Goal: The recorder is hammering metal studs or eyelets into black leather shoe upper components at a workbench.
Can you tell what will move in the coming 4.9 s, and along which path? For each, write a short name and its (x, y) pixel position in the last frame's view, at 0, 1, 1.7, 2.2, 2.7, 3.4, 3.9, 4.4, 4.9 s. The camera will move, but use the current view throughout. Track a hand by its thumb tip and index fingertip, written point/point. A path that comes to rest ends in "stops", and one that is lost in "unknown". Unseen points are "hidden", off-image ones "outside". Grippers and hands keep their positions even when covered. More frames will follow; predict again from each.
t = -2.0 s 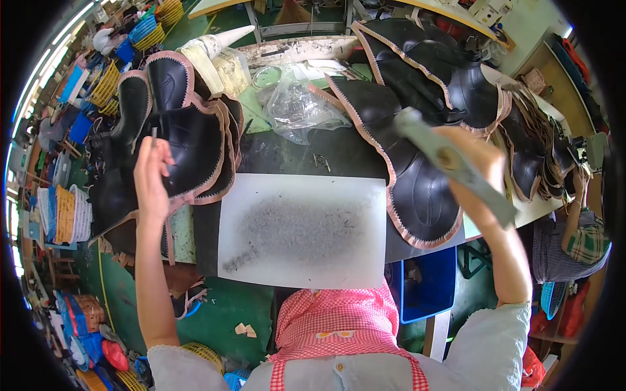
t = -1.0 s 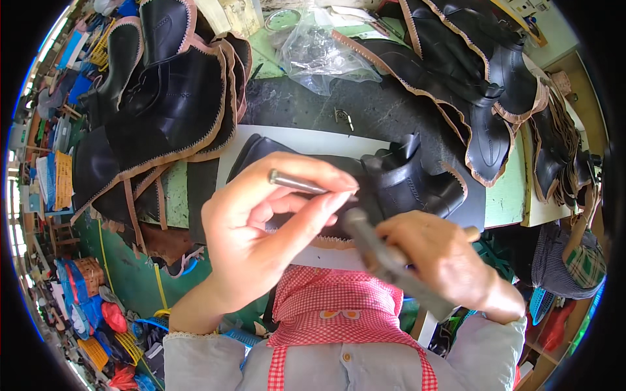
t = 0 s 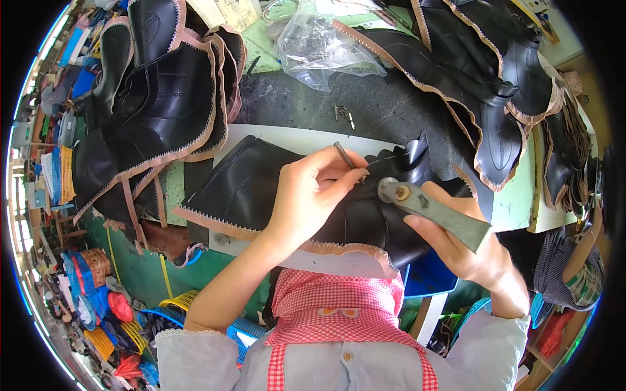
steel hammer with wooden handle: (430, 209) (436, 197) (486, 230) (417, 206) (441, 197) (417, 195) (407, 217) (498, 132) (525, 112)
thin metal punch: (348, 161) hidden (382, 192) (331, 157) (347, 168) (339, 167) (314, 127) (345, 173) (430, 330)
black leather shoe upper with tan edging: (337, 205) (323, 196) (319, 198) (328, 207) (325, 202) (326, 208) (330, 202) (209, 86) (145, 107)
black leather shoe upper with tan edging: (452, 88) (452, 88) (452, 88) (452, 88) (452, 88) (452, 88) (452, 88) (457, 79) (417, 81)
left hand: (356, 173)/(360, 163) (365, 190)/(364, 182) (366, 193)/(368, 184) (338, 166)/(346, 158) (348, 182)/(349, 170) (343, 182)/(348, 173) (319, 140)/(321, 148) (103, 87)/(88, 102) (28, 156)/(61, 145)
right hand: (408, 222)/(421, 214) (414, 224)/(418, 205) (422, 240)/(429, 199) (399, 219)/(402, 205) (414, 217)/(425, 196) (404, 214)/(404, 192) (387, 229)/(395, 219) (475, 139)/(480, 128) (508, 114)/(497, 87)

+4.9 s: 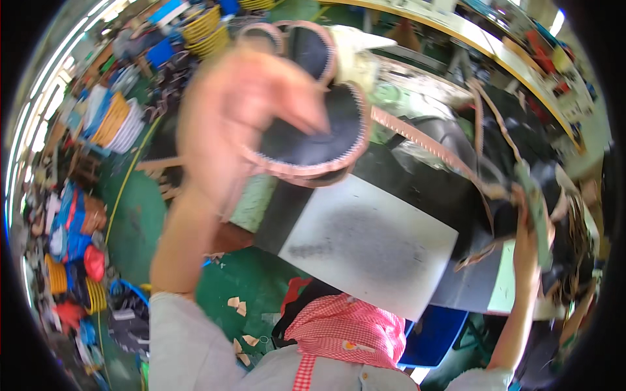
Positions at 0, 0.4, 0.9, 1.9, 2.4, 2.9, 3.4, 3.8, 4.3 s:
steel hammer with wooden handle: (533, 210) (426, 294) (444, 285) (452, 274) (452, 276) (457, 266) (458, 269) (474, 262) (454, 267)
thin metal punch: (489, 279) (539, 352) (414, 194) (416, 226) (420, 224) (423, 229) (419, 220) (422, 230) (405, 215)
black leather shoe upper with tan edging: (474, 181) (399, 246) (404, 245) (425, 249) (426, 245) (414, 252) (420, 246) (411, 250) (416, 247)
left hand: (236, 65)/(278, 95) (515, 366)/outside (407, 206)/(412, 204) (420, 236)/(423, 231) (421, 238)/(426, 231) (423, 240)/(425, 235) (421, 231)/(425, 227) (421, 242)/(425, 235) (411, 221)/(413, 219)
right hand: (522, 211)/(518, 192) (413, 296)/(418, 275) (432, 292)/(442, 285) (450, 266)/(453, 264) (444, 269)/(453, 265) (453, 266)/(456, 259) (450, 268)/(454, 259) (465, 264)/(467, 255) (447, 267)/(449, 259)

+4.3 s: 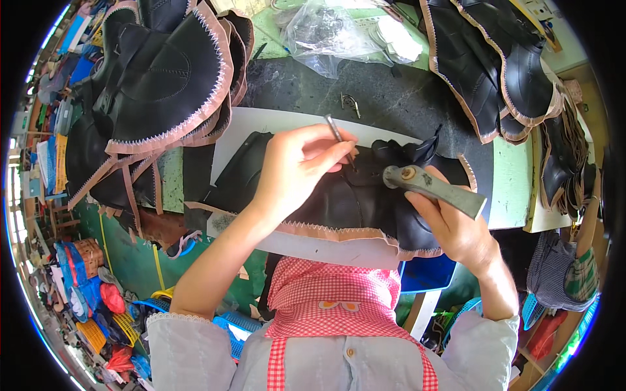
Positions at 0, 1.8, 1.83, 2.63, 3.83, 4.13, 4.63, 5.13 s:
steel hammer with wooden handle: (432, 188) (481, 173) (488, 179) (474, 158) (463, 163) stops
black leather shoe upper with tan edging: (344, 195) (349, 186) (351, 188) (116, 86) (150, 84) (151, 82) (157, 89) (157, 89)
black leather shoe upper with tan edging: hidden hidden hidden hidden (453, 18) (476, 42) (474, 37) (398, 166)
left hand: (349, 145)/(355, 141) (340, 143)/(324, 142) (362, 153)/(338, 138) (81, 103)/(64, 101) (117, 83)/(113, 78) (113, 80)/(107, 88) (306, 131)/(304, 126) (358, 324)/(346, 313)
right hand: (415, 200)/(417, 188) (458, 184)/(460, 177) (472, 186)/(476, 180) (465, 150)/(471, 137) (475, 29)/(488, 16) (481, 45)/(493, 19) (480, 59)/(475, 50) (383, 223)/(369, 193)

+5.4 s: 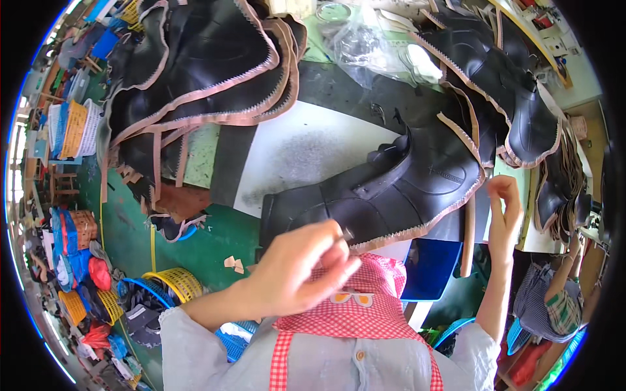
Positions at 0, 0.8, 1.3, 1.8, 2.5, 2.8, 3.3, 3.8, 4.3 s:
steel hammer with wooden handle: (469, 215) (525, 210) (404, 149) (406, 163) (414, 145) (461, 129) (407, 171) (407, 161) (407, 172)
thin metal punch: (346, 235) (334, 207) (329, 159) (338, 137) (339, 135) (361, 148) (339, 133) stops
black leather shoe upper with tan edging: (381, 191) (381, 191) (344, 174) (339, 173) (335, 176) stops
left hand: (352, 262)/(329, 261) (322, 210)/(317, 205) (317, 166)/(317, 165) (344, 144)/(348, 137) (349, 143)/(350, 141) (359, 157)/(358, 149) (345, 141)/(350, 140) (350, 163)/(350, 154) (346, 143)/(348, 138)
right hand: (485, 200)/(484, 187) (515, 208)/(508, 217) (383, 160)/(387, 148) (386, 168)/(386, 148) (396, 157)/(395, 149) (433, 162)/(427, 148) (390, 179)/(395, 172) (405, 185)/(410, 169) (392, 182)/(396, 176)

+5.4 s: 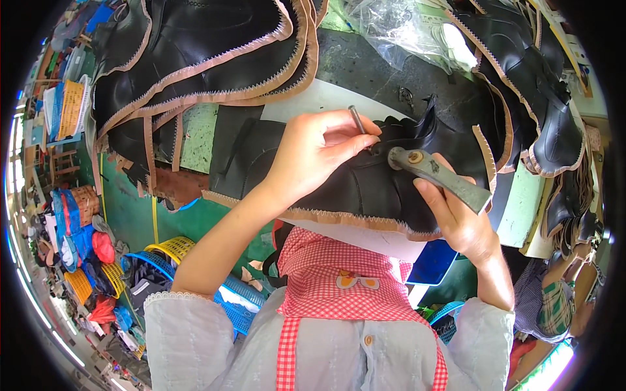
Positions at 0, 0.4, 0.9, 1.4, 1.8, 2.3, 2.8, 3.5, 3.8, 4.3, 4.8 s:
steel hammer with wooden handle: (437, 176) (447, 177) (418, 186) (441, 194) (413, 182) (423, 188) (423, 228) (452, 263) (497, 200) (530, 113) (370, 227)
thin metal punch: (360, 126) (351, 125) (340, 124) (340, 125) (339, 126) (330, 125) (382, 137) (336, 135) (302, 135) hidden hidden
black leather shoe upper with tan edging: (354, 178) (350, 177) (347, 175) (344, 177) (343, 176) (344, 175) (360, 181) (376, 220) (372, 112) (197, 29) (200, 34)
black leather shoe upper with tan edging: (528, 80) (528, 80) (528, 80) (528, 80) (528, 80) (528, 80) (528, 80) (528, 80) (528, 80) (533, 78) (382, 167)
left hand: (367, 141)/(372, 133) (368, 158)/(373, 147) (350, 136)/(355, 130) (361, 163)/(360, 152) (348, 140)/(354, 135) (330, 130)/(340, 141) (355, 170)/(358, 150) (379, 266)/(365, 264) (290, 81)/(274, 76) (119, 50)/(106, 62) (92, 3)/outside
right hand: (420, 187)/(421, 176) (425, 204)/(433, 188) (398, 197)/(411, 190) (419, 203)/(420, 188) (393, 195)/(401, 188) (394, 212)/(406, 195) (406, 238)/(419, 223) (410, 252)/(407, 248) (471, 204)/(468, 196) (535, 118)/(540, 111) (393, 218)/(399, 207)

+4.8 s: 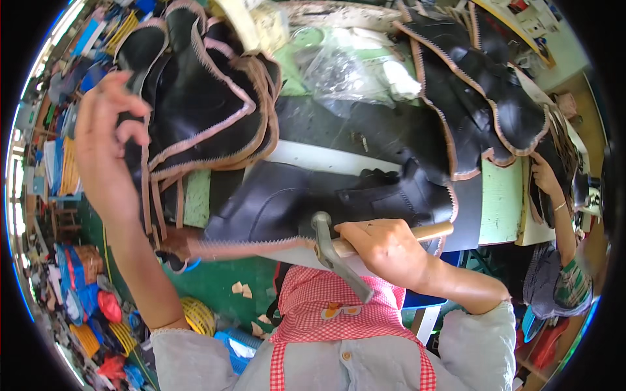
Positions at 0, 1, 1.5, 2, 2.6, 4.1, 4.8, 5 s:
steel hammer with wooden handle: (340, 256) (409, 206) (436, 192) (411, 208) (417, 210) (400, 203) (398, 219) (424, 203)
thin metal punch: hidden (343, 174) (360, 189) (347, 171) (346, 174) (336, 181) (348, 171) (351, 169)
black leather shoe upper with tan edging: (337, 205) (342, 217) (336, 219) (340, 218) (339, 218) (333, 222) (335, 222) (347, 220)
left hand: (106, 99)/(129, 84) (351, 185)/(354, 178) (362, 196)/(362, 188) (353, 181)/(356, 176) (352, 189)/(355, 183) (340, 195)/(342, 189) (350, 175)/(326, 163) (357, 187)/(336, 168)
right hand: (360, 245)/(361, 234) (394, 217)/(405, 212) (419, 215)/(420, 206) (397, 219)/(400, 211) (394, 231)/(397, 210) (392, 220)/(393, 210) (386, 234)/(385, 220) (407, 216)/(406, 197)

